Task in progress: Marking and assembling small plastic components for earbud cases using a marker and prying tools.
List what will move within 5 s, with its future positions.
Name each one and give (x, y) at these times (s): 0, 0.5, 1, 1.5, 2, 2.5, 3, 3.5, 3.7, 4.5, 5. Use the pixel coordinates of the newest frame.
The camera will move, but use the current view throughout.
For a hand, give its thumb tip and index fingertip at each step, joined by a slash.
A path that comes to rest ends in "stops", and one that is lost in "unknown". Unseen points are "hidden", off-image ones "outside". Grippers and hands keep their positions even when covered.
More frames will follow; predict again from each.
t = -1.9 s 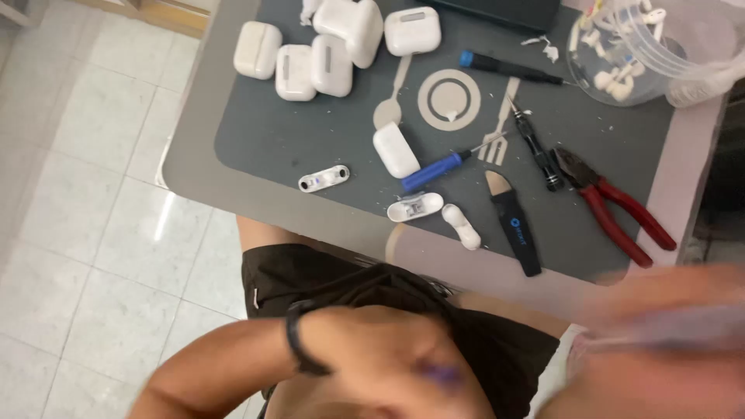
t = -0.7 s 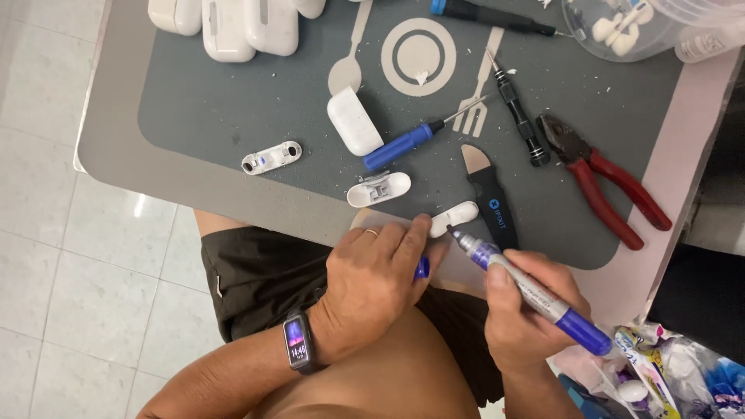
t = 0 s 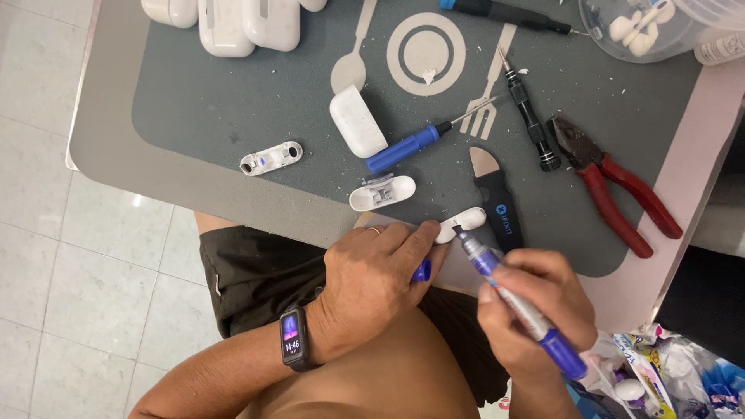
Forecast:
blue and silver marker: (520, 303) (506, 305) (510, 312) (509, 306) (515, 311) (520, 313) (571, 304) (629, 288) (616, 290) (492, 250) (473, 249)
blue marker cap: (421, 271) (422, 270) (420, 269) (421, 269) (419, 269) (419, 268) (251, 236) (203, 123) (193, 128) (199, 122) (199, 122)
left hand: (444, 243)/(433, 225) (445, 243)/(433, 223) (444, 241)/(435, 224) (445, 241)/(435, 223) (444, 240)/(435, 223) (446, 243)/(434, 224) (309, 220)/(292, 208) (236, 110)/(205, 87) (222, 111)/(191, 88) (379, 210)/(376, 192) (381, 211)/(376, 191)
right hand: (489, 277)/(496, 271) (482, 275)/(478, 271) (485, 281)/(479, 276) (481, 276)/(480, 270) (485, 281)/(483, 275) (487, 281)/(488, 276) (544, 292)/(572, 276) (609, 276)/(627, 239) (590, 272)/(606, 243) (444, 221)/(458, 212) (430, 215)/(444, 210)

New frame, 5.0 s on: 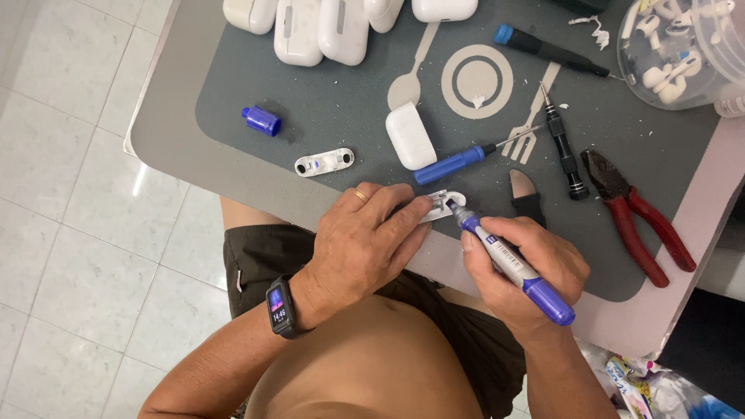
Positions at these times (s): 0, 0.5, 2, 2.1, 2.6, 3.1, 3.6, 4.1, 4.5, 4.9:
blue and silver marker: (511, 263) (500, 264) (512, 254) (507, 254) (570, 273) (535, 274) (529, 270) (552, 272) (573, 274) (572, 253)
white oval lid shell: (441, 206) (441, 206) (440, 203) (439, 203) (441, 207) (442, 209) (443, 207) (446, 207) (448, 203) (456, 202)
left hand: (426, 220)/(425, 201) (427, 220)/(425, 199) (426, 219)/(424, 200) (426, 219)/(423, 199) (425, 219)/(423, 191) (430, 217)/(426, 190) (430, 219)/(428, 193) (429, 216)/(429, 190) (435, 206)/(435, 176) (442, 203)/(443, 200)
right hand: (470, 228)/(486, 224) (463, 224)/(474, 223) (471, 217)/(477, 215) (468, 215)/(474, 214) (529, 242)/(545, 229) (490, 241)/(504, 232) (485, 240)/(497, 229) (504, 245)/(510, 231) (532, 245)/(546, 227) (532, 228)/(555, 216)

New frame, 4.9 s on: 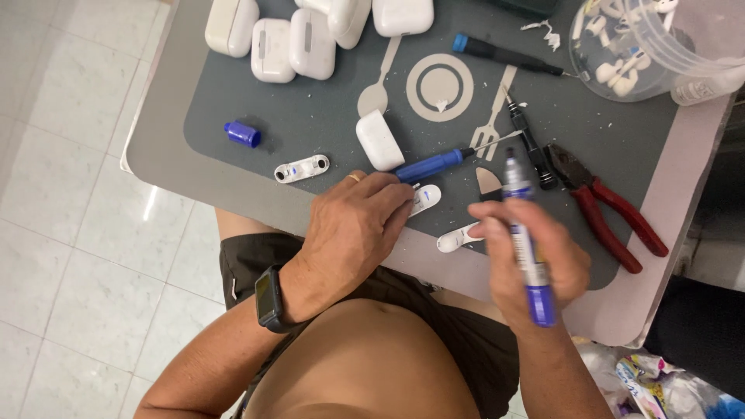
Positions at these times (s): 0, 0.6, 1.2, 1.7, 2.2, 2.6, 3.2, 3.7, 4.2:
blue and silver marker: (526, 239) (474, 213) (486, 213) (467, 230) (490, 216) (488, 208) (497, 223) (511, 222) (521, 204)
white oval lid shell: (424, 199) (416, 212) (407, 203) hidden hidden hidden hidden hidden hidden
small metal hinge piece: (405, 199) (408, 208) (377, 194) (392, 200) (402, 201) (407, 209) (416, 213) (418, 203) (432, 195)
left hand: (409, 201)/(410, 198) (406, 216)/(410, 193) (372, 208)/(371, 175) (382, 223)/(380, 204) (387, 220)/(393, 213) (383, 223)/(387, 212) (400, 212)/(407, 198) (405, 223)/(407, 189) (417, 219)/(421, 183)
right hand: (490, 218)/(506, 205) (439, 197)/(452, 177) (456, 193)/(466, 180) (412, 217)/(448, 197) (435, 215)/(480, 175) (432, 205)/(463, 163) (433, 213)/(476, 178) (446, 212)/(488, 173) (464, 195)/(497, 158)

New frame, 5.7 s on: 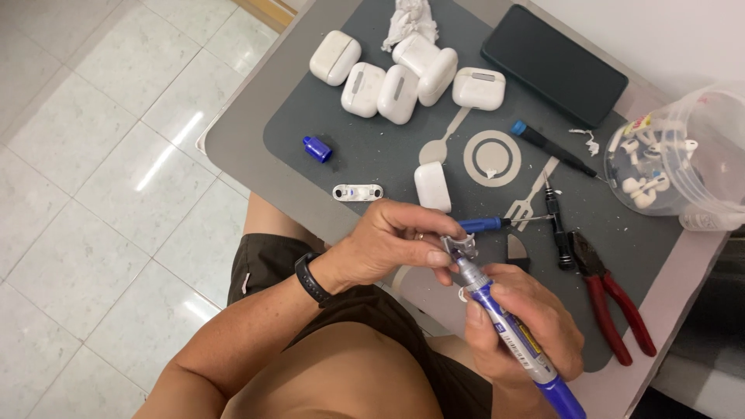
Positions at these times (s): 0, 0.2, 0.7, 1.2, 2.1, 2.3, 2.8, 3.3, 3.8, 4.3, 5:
blue and silver marker: (519, 338) (516, 336) (524, 340) (524, 338) (533, 342) (538, 342) (515, 318) (518, 291) (538, 264) (531, 275) (533, 299)
small metal hinge piece: (460, 247) (460, 246) (460, 249) (460, 248) (462, 251) (461, 251) (455, 252) (466, 245) (471, 233) (473, 240) (478, 247)
left hand: (443, 262)/(460, 236) (445, 262)/(463, 237) (443, 263)/(459, 237) (444, 264)/(460, 238) (446, 266)/(460, 241) (443, 266)/(458, 239) (442, 261)/(458, 241) (459, 251)/(465, 237) (461, 230)/(468, 226) (467, 244)/(472, 238) (471, 263)/(483, 249)
right hand: (478, 303)/(494, 291) (478, 299)/(494, 289) (485, 302)/(499, 292) (482, 301)/(495, 286) (490, 303)/(502, 289) (492, 305)/(503, 292) (463, 285)/(499, 298) (465, 265)/(500, 248) (485, 244)/(524, 214) (485, 250)/(526, 221) (494, 261)/(531, 257)

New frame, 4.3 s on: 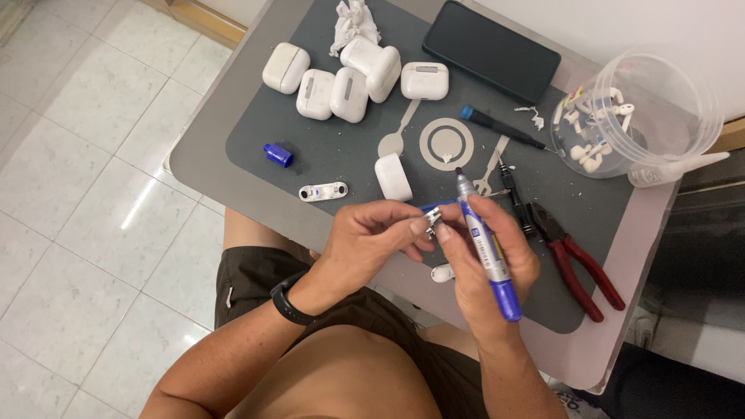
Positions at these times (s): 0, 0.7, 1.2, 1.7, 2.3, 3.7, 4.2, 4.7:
blue and silver marker: (487, 246) (486, 265) (546, 287) (506, 304) (465, 307) (459, 307) (456, 302) (458, 310)
small metal hinge piece: (431, 221) (432, 226) (433, 228) (397, 245) (394, 237) (394, 235) (393, 235) (386, 234)
left hand: (424, 225)/(430, 220) (428, 241)/(439, 227) (426, 239)/(441, 231) (386, 250)/(392, 256) (383, 239)/(388, 247) (384, 237)/(395, 245) (382, 238)/(388, 244) (367, 239)/(381, 242)
right hand: (444, 229)/(475, 196) (450, 237)/(477, 225) (501, 262)/(515, 229) (464, 288)/(472, 269) (424, 286)/(436, 270) (416, 277)/(426, 265) (415, 273)/(423, 262) (418, 285)/(426, 272)

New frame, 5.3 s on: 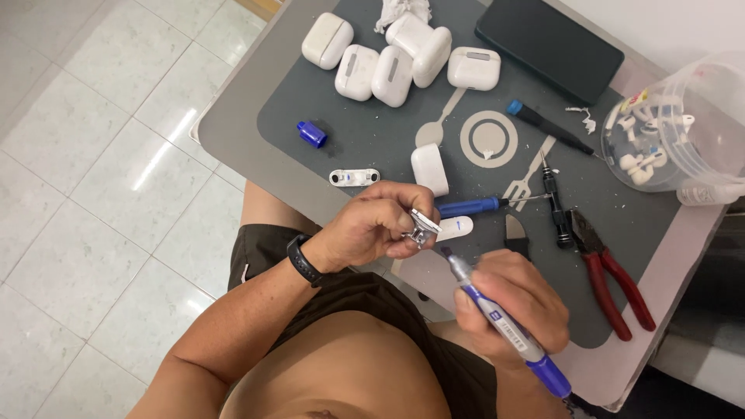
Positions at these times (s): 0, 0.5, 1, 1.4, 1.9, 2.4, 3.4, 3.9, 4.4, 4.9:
blue and silver marker: (508, 324) (491, 311) (485, 307) (502, 319) (487, 307) (507, 305) (545, 266) (544, 251) (564, 237) (478, 277)
small metal hinge piece: (421, 228) (423, 229) (423, 227) (422, 228) (422, 228) (429, 241) (467, 234) (466, 218) (463, 204) (554, 138)
left hand: (401, 233)/(415, 237) (403, 233)/(416, 237) (405, 232)/(410, 233) (402, 232)/(417, 236) (404, 232)/(410, 233) (411, 236)/(425, 241) (456, 236)/(461, 219) (453, 219)/(471, 200) (457, 206)/(454, 213) (538, 136)/(522, 158)
right hand: (461, 289)/(469, 277) (449, 271)/(454, 264) (441, 270)/(453, 261) (457, 284)/(466, 272) (445, 268)/(452, 260) (454, 270)/(487, 267) (486, 239)/(524, 215) (485, 226)/(513, 200) (522, 212)/(537, 184) (445, 285)/(458, 312)

